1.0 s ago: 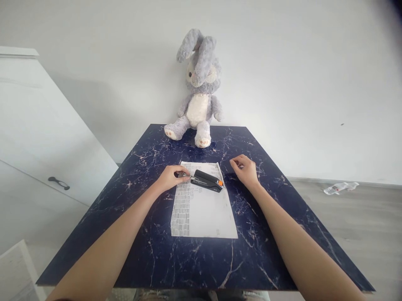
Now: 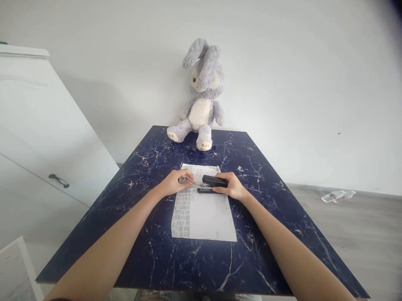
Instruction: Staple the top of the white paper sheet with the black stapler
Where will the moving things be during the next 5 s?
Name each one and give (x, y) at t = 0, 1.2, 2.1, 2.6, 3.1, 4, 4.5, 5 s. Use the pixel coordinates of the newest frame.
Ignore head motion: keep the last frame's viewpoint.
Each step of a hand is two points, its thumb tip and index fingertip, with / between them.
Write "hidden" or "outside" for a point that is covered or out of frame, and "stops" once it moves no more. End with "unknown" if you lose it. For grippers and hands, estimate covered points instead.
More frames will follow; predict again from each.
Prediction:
black stapler with orange button: (213, 184) (231, 169) (223, 177) (224, 179) (220, 179) (216, 179) stops
white printed paper sheet: (203, 203) (199, 204) (198, 206) (195, 208) stops
left hand: (194, 186)/(193, 181) (196, 184)/(193, 184) (201, 198)/(214, 186) (199, 201)/(216, 190) (200, 203)/(217, 192) stops
right hand: (212, 189)/(216, 187) (232, 170)/(230, 163) (222, 179)/(216, 172) (224, 181)/(215, 173) (220, 182)/(212, 176) (212, 173)/(210, 176) stops

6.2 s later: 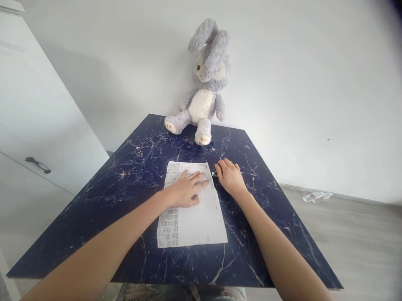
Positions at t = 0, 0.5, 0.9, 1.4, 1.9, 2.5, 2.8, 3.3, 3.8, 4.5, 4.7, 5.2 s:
black stapler with orange button: (217, 173) (221, 171) (224, 172) (194, 179) (233, 190) (248, 202) (248, 202) (163, 187) (181, 194) (211, 200) (211, 198) (223, 170)
white printed paper sheet: (190, 204) (191, 203) (191, 203) (190, 205) (230, 213) (241, 207) (225, 202) (161, 199) (175, 209) (200, 214) (201, 212) (193, 206)
left hand: (197, 197)/(209, 182) (197, 197)/(210, 183) (173, 151)/(164, 166) (157, 146)/(149, 161) (160, 150)/(151, 162) (158, 152)/(149, 164) (150, 149)/(142, 162) (64, 149)/(81, 167) (77, 146)/(91, 164) (191, 168)/(191, 175) (194, 180)/(198, 174) (186, 177)/(192, 170)
right hand: (217, 165)/(218, 169) (221, 163)/(223, 170) (218, 172)/(224, 173) (194, 179)/(200, 181) (230, 191)/(234, 194) (235, 175)/(234, 164) (221, 173)/(222, 163) (161, 161)/(164, 151) (170, 176)/(163, 168) (203, 173)/(199, 169) (206, 196)/(208, 184) (223, 165)/(219, 162)

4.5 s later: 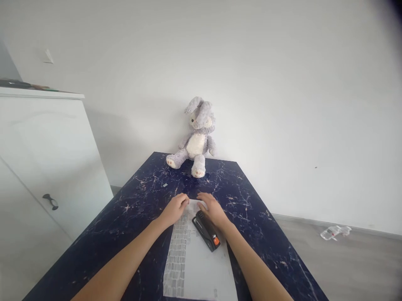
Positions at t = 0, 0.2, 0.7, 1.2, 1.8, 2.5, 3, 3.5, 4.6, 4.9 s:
black stapler with orange button: (206, 231) (206, 229) (216, 200) (200, 214) (203, 216) (198, 203) (191, 204) (196, 206) (200, 212) (200, 212)
white printed paper sheet: (197, 247) (198, 245) (191, 239) stops
left hand: (188, 199)/(188, 205) (190, 211)/(194, 205) (183, 208)/(189, 201) (185, 208)/(191, 203) (182, 197)/(187, 198) (183, 191)/(184, 191) (184, 196)/(185, 195) (181, 190)/(178, 187) (162, 187)/(161, 182) (163, 190)/(165, 185)
right hand: (198, 203)/(195, 200) (199, 225)/(203, 214) (214, 196)/(211, 193) (195, 212)/(192, 206) (216, 230)/(202, 216) (204, 213)/(194, 203) (197, 206)/(190, 201) (201, 214)/(197, 209) (229, 196)/(226, 195) (229, 197)/(226, 197)

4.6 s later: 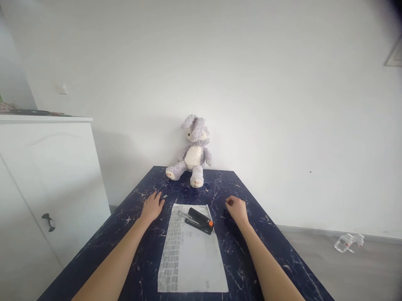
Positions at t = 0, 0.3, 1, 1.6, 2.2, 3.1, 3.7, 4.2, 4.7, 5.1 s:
black stapler with orange button: (199, 221) (199, 221) (199, 221) (194, 218) (194, 219) (194, 218) (194, 218) (194, 217) (195, 223) (210, 210)
left hand: (162, 199)/(162, 194) (163, 202)/(165, 197) (168, 198)/(172, 194) (180, 200)/(181, 198) (180, 201)/(182, 199) (186, 216)/(188, 214) (186, 214)/(186, 215) (184, 216)/(184, 214) (188, 225)/(192, 211) (194, 216)/(193, 215)
right hand: (228, 204)/(225, 203) (228, 206)/(226, 206) (221, 196)/(224, 183) (196, 223)/(192, 215) (196, 224)/(194, 217) (195, 223)/(195, 217) (195, 224)/(196, 217) (196, 224)/(196, 217) (195, 231)/(193, 223) (209, 218)/(209, 212)

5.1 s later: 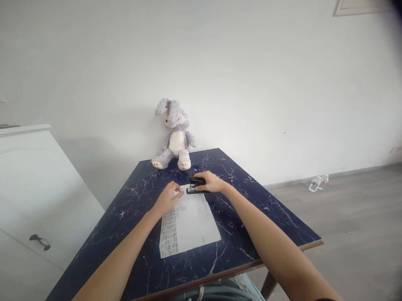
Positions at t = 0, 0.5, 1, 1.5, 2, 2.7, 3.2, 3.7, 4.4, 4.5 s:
black stapler with orange button: (197, 184) (211, 188) (203, 188) (200, 189) (201, 192) (204, 190) (205, 180) (189, 205) (215, 195) (203, 203)
white printed paper sheet: (187, 220) (187, 220) (187, 220) (191, 224) (191, 223) (189, 222) (188, 223) (188, 224) (201, 220) (201, 221)
left hand: (183, 193)/(183, 193) (196, 215)/(201, 201) (200, 215)/(204, 201) (207, 220)/(210, 204) (206, 221)/(209, 206) (205, 220)/(207, 205) (199, 206)/(200, 201) (167, 184)/(171, 197) (186, 200)/(184, 193) (187, 200)/(185, 193)
right hand: (197, 190)/(196, 186) (212, 194)/(211, 190) (201, 195)/(201, 191) (197, 180)/(200, 189) (198, 183)/(199, 187) (199, 186)/(205, 191) (201, 184)/(210, 185) (189, 211)/(193, 207) (214, 202)/(214, 197) (203, 207)/(203, 200)

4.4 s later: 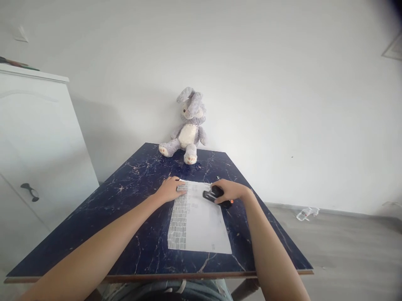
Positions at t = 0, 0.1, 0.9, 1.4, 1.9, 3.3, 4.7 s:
black stapler with orange button: (216, 196) (203, 199) (218, 204) (220, 203) (192, 199) (181, 194) (189, 192)
white printed paper sheet: (199, 216) (198, 216) (222, 216) (221, 216) (193, 211) (184, 206) (190, 204)
left hand: (186, 191)/(185, 185) (187, 192)/(186, 184) (184, 186)/(185, 186) (184, 187)/(184, 188) (147, 161)/(140, 170) (146, 168)/(138, 173) (176, 170)/(179, 179)
right hand: (215, 202)/(216, 196) (203, 204)/(204, 197) (221, 212)/(205, 194) (213, 182)/(215, 176) (190, 176)/(194, 171) (179, 185)/(175, 178) (200, 189)/(195, 187)

